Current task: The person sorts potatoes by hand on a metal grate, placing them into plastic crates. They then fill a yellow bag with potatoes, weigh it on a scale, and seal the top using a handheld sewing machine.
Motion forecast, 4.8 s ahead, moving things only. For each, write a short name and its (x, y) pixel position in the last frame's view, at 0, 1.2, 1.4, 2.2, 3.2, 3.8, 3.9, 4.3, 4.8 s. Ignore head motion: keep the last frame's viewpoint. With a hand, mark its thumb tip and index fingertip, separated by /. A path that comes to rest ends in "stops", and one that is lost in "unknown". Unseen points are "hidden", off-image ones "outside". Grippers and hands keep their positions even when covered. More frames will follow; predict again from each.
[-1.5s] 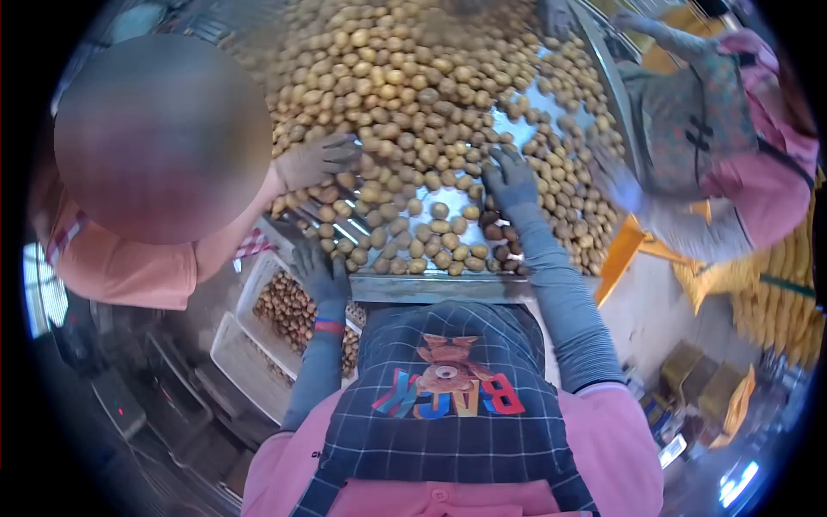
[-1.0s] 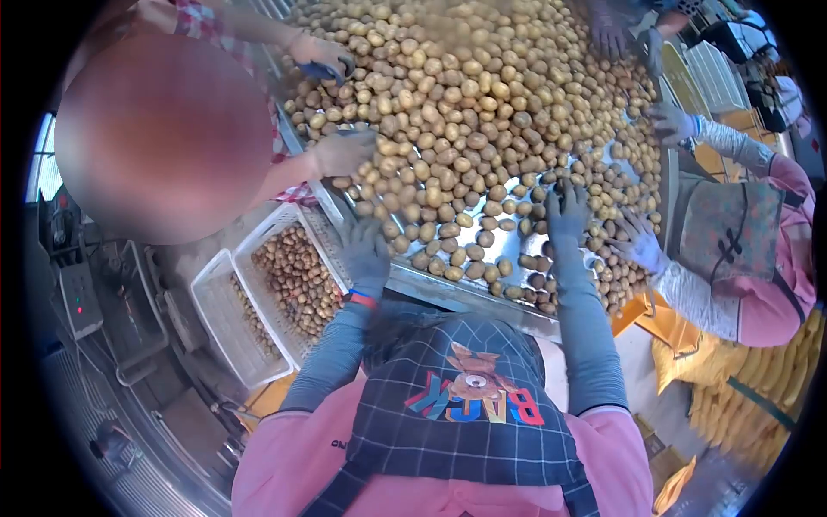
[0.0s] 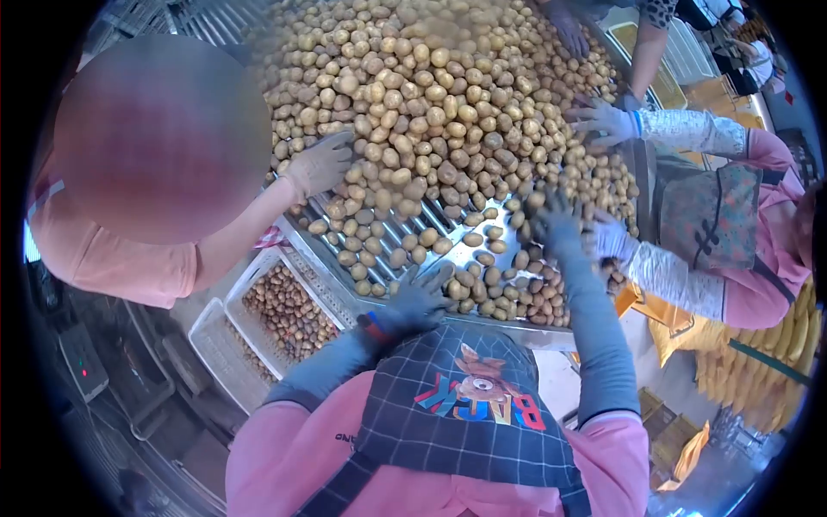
left hand: (437, 309)/(446, 282) (394, 236)/(413, 226) (363, 262)/(391, 256) (354, 184)/(341, 158) (391, 193)/(395, 160) (422, 237)/(438, 211) (375, 243)/(379, 216) (414, 279)/(422, 269) (399, 286)/(409, 279)
right hand: (534, 222)/(538, 207) (481, 241)/(486, 227) (459, 306)/(449, 284) (478, 282)/(471, 257) (472, 275)/(472, 247) (484, 217)/(482, 191) (529, 223)/(531, 201) (482, 294)/(485, 274) (476, 264)/(480, 253)

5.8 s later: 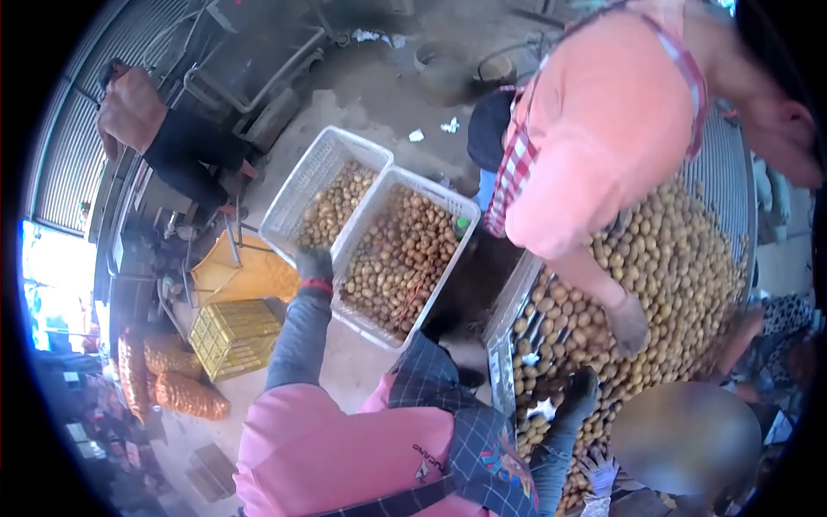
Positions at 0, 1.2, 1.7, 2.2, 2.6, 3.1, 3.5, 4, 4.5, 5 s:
yellow woven bag filled with potatoes: (537, 511) (537, 511) (537, 511) (537, 511) outside outside outside outside (327, 516) (327, 515)
metal bag-holder frame: hidden hidden hidden hidden (489, 516) (453, 515) outside outside (327, 514) (339, 510)
left hand: (313, 244)/(322, 249) (583, 372)/(599, 363) (524, 392)/(547, 389) (462, 383)/(465, 360) (425, 446)/(429, 427) (247, 479)/(249, 473) outside outside (318, 514)/(325, 516) (326, 506)/(331, 507)
right hand: (578, 376)/(583, 365) (521, 455)/(534, 447) (540, 444)/(548, 438) (475, 491)/(475, 489) (484, 489)/(479, 488) (443, 512)/(448, 508) outside outside (341, 498)/(342, 492) outside

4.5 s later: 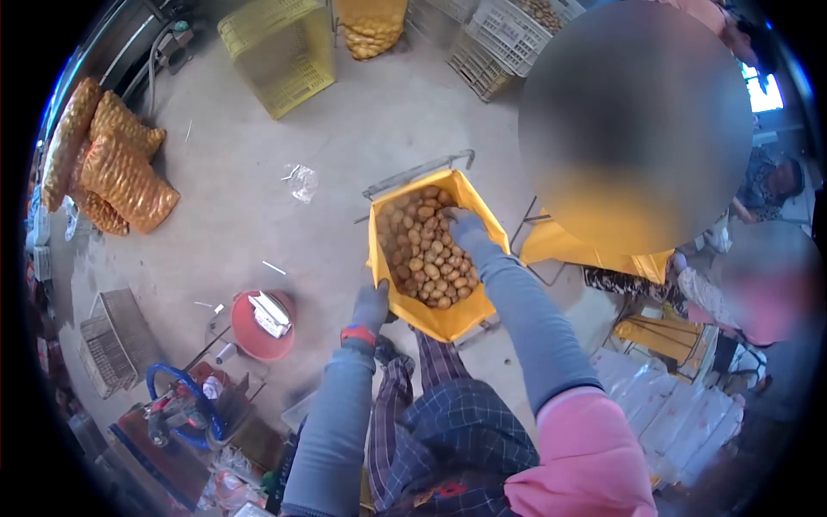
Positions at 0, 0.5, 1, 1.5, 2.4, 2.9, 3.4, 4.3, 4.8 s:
yellow woven bag filled with potatoes: (432, 253) (428, 258) (424, 261) (428, 254) (436, 266) (422, 253) (377, 357) (324, 446) (298, 429)
metal bag-holder frame: (433, 246) (450, 241) (450, 241) (450, 241) (417, 165) (433, 206) stops
left hand: (386, 276)/(390, 290) (391, 269)/(388, 284) (405, 280)/(399, 285) (378, 277)/(371, 292) (377, 310)/(374, 307) (345, 284)/(348, 281) (326, 462)/(334, 466) outside outside
right hand: (449, 221)/(447, 212) (453, 261)/(457, 267) (544, 277)/(538, 254) (534, 268)/(551, 280) (480, 121)/(484, 118) (471, 244)/(481, 235) (398, 377)/(404, 390) (240, 477)/(244, 478) outside

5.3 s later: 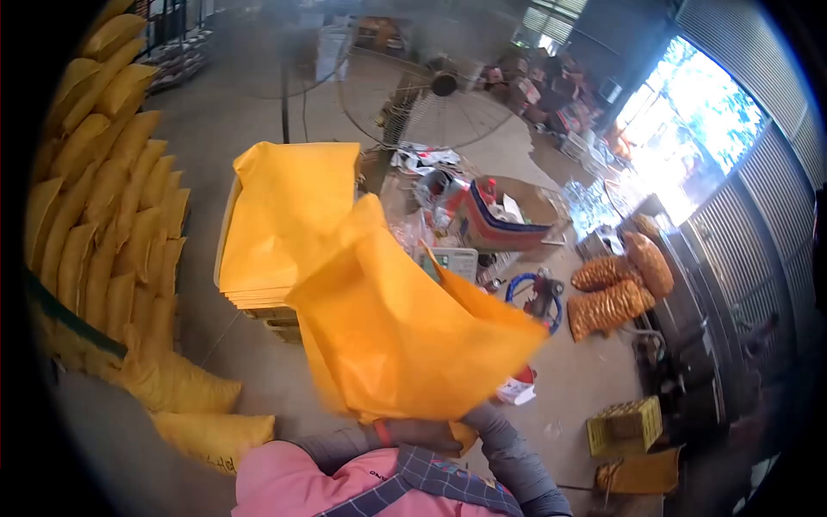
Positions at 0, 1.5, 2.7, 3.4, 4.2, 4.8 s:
yellow woven bag filled with potatoes: (461, 437) (453, 367) stops
empty yellow woven bag: (407, 330) (604, 488) outside (591, 506) (588, 495) (582, 492)
left hand: (452, 445)/(464, 430) (591, 472)/(588, 472) (584, 509)/(580, 504) (587, 504)/(595, 497) (599, 473)/(601, 475) (595, 474)/(595, 477)
right hand: (439, 407)/(437, 380) outside outside (588, 515)/(586, 513) (593, 511)/(590, 509) (580, 506)/(577, 506)

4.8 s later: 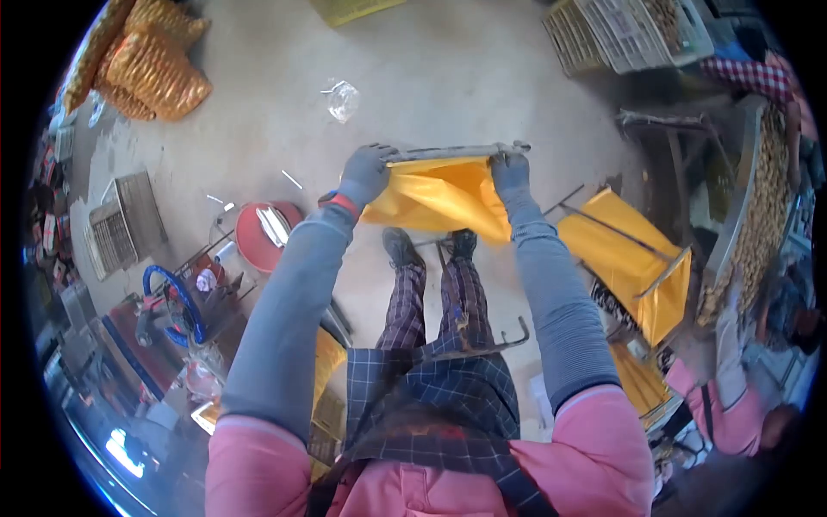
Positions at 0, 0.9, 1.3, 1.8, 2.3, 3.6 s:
metal bag-holder frame: (459, 246) (459, 246) (459, 246) (466, 267) (461, 265) hidden
empty yellow woven bag: (437, 196) (443, 239) (455, 238) (463, 256) (459, 236) hidden
left hand: (387, 164)/(398, 153) (388, 308)/(393, 309) (423, 305)/(420, 298) (419, 344)/(421, 333) (422, 312)/(425, 312) (267, 437)/(273, 416)
right hand: (489, 161)/(489, 161) (523, 306)/(524, 301) (513, 317)/(521, 310) (511, 334)/(519, 314) (510, 291)/(515, 270) (260, 420)/(252, 407)

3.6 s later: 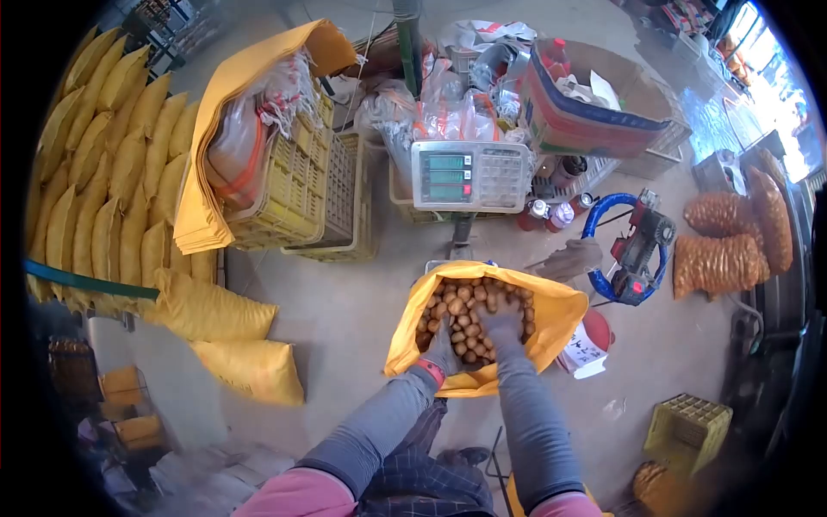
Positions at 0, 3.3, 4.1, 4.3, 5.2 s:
yellow woven bag filled with potatoes: (481, 326) (481, 326) (474, 323) (471, 328) (460, 330)
left hand: (464, 327)/(465, 323) (403, 434)/(403, 439) (382, 359)/(401, 351) (411, 368)/(416, 352) (344, 363)/(333, 324)
right hand: (476, 308)/(494, 297) outside (561, 296)/(539, 293) (525, 325)/(512, 309) (644, 293)/(639, 292)

